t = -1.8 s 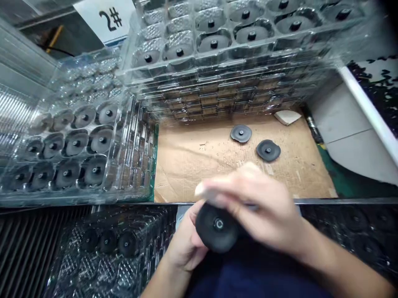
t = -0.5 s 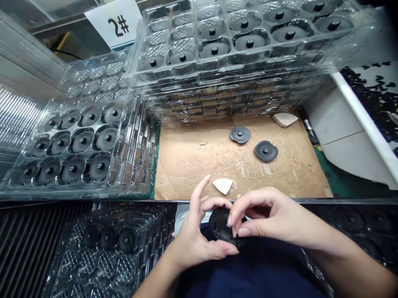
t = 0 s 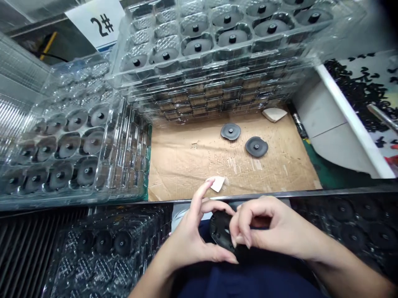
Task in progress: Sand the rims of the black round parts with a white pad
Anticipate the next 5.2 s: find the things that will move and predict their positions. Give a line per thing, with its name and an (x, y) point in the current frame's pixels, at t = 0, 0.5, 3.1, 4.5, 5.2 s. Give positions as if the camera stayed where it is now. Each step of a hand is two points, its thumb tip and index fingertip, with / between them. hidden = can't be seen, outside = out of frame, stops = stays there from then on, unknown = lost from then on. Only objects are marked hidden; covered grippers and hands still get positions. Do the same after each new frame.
black round part: (224, 230) (249, 225) (203, 196) (186, 195) (195, 191)
white wedge-shaped sanding pad: (217, 183) (217, 183) (217, 183) (176, 206) (225, 177)
left hand: (238, 270)/(213, 180) (247, 244)/(234, 186) unknown
right hand: (233, 240)/(246, 250) (267, 242)/(252, 226) (199, 214)/(199, 178) (186, 207)/(171, 201) (225, 173)/(218, 169)

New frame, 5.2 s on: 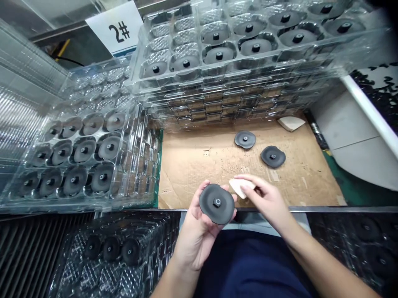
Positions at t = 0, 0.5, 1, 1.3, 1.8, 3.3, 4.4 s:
black round part: (217, 204) (211, 193) (212, 191) (211, 204) (214, 202) (210, 195) (223, 194)
white wedge-shaped sanding pad: (241, 187) (235, 178) (236, 179) (205, 188) (222, 219) (241, 192) (274, 182)
left hand: (209, 217)/(209, 183) (198, 197)/(203, 178) (209, 197)/(209, 178) (215, 200)/(211, 183) (222, 212)/(212, 184) (215, 203)/(200, 177) (227, 202)/(216, 174)
right hand: (243, 183)/(235, 178) (236, 183)/(232, 174) (235, 182)/(224, 176) (213, 198)/(198, 195) (219, 206)/(201, 201) (243, 186)/(234, 181) (264, 186)/(252, 174)

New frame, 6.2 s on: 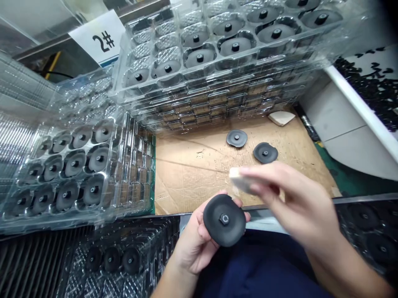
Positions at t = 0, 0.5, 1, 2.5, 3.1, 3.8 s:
black round part: (224, 220) (214, 215) (206, 211) (210, 217) (208, 210) (203, 197)
white wedge-shaped sanding pad: (243, 180) (214, 200) (186, 192) (198, 198) (217, 206) (226, 184)
right hand: (244, 184)/(228, 175) (222, 200)/(200, 205) (215, 197)/(191, 197) (222, 193)/(202, 199) (236, 201)/(215, 199) (223, 183)/(214, 183)

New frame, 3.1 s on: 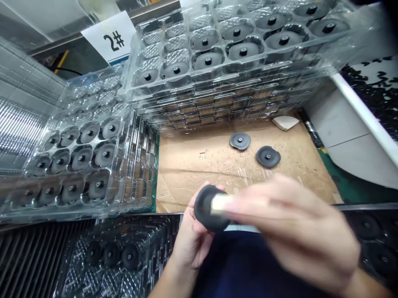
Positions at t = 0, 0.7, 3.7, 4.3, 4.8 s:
black round part: (211, 209) (206, 197) hidden hidden (205, 208)
white wedge-shaped sanding pad: (221, 204) (228, 185) (197, 224) (189, 200) (232, 188)
left hand: (205, 218)/(208, 186) (198, 203)/(201, 181) unknown
right hand: (240, 201)/(219, 198) (226, 184)/(217, 183) (221, 215)/(197, 221) (215, 197)/(193, 201) (232, 187)/(224, 185)

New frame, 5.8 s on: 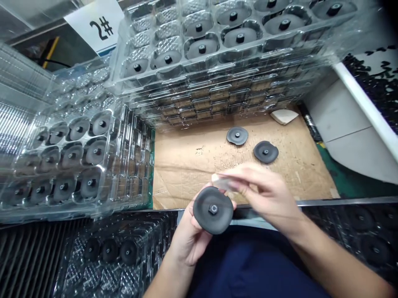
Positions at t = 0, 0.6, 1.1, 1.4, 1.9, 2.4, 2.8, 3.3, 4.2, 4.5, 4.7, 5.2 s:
black round part: (213, 210) (214, 211) (206, 205) (207, 206) (207, 208) (214, 206) (210, 203) (200, 198) (203, 203) (203, 187) (201, 200) (207, 210)
white wedge-shaped sanding pad: (224, 182) (206, 188) (246, 237) (250, 206) (243, 210) (228, 196) (217, 202) (246, 211) (233, 194) (190, 208) (198, 206) (197, 210)
left hand: (217, 218)/(213, 188) (214, 224)/(207, 186) (210, 221)/(198, 182) (214, 218)/(202, 182) (188, 224)/(203, 185) (207, 227)/(207, 184) (204, 226)/(202, 182) (187, 214)/(196, 178) (186, 214)/(198, 183) (201, 208)/(199, 182) (204, 212)/(198, 183) (202, 212)/(209, 186)
right hand: (234, 185)/(218, 185) (232, 204)/(212, 197) (239, 222)/(227, 222) (249, 198)/(239, 192) (239, 203)/(228, 198) (247, 201)/(228, 193) (236, 207)/(211, 209) (241, 205)/(232, 204) (235, 187)/(228, 185) (218, 210)/(198, 199) (202, 210)/(185, 212) (214, 198)/(196, 211)

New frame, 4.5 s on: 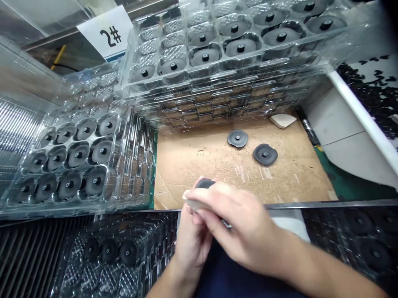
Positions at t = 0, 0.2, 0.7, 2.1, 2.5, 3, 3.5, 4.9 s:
black round part: (206, 185) (203, 198) (209, 207) (229, 245) (219, 221) (208, 205) (212, 216) (213, 210)
white wedge-shaped sanding pad: (194, 202) (201, 203) (201, 206) (211, 216) (207, 211) (203, 204) (208, 213) (202, 189)
left hand: (203, 205)/(201, 181) (207, 208)/(201, 182) (205, 208)/(211, 185) (218, 218)/(230, 223) (203, 222)/(228, 198) (207, 219)/(208, 183) (209, 217)/(219, 192) (203, 211)/(205, 190)
right hand: (221, 204)/(202, 195) (205, 206)/(189, 208) (217, 194)/(200, 207) (217, 225)/(203, 242) (230, 196)/(221, 196) (213, 214)/(194, 207) (223, 208)/(203, 214) (214, 191)/(198, 194)

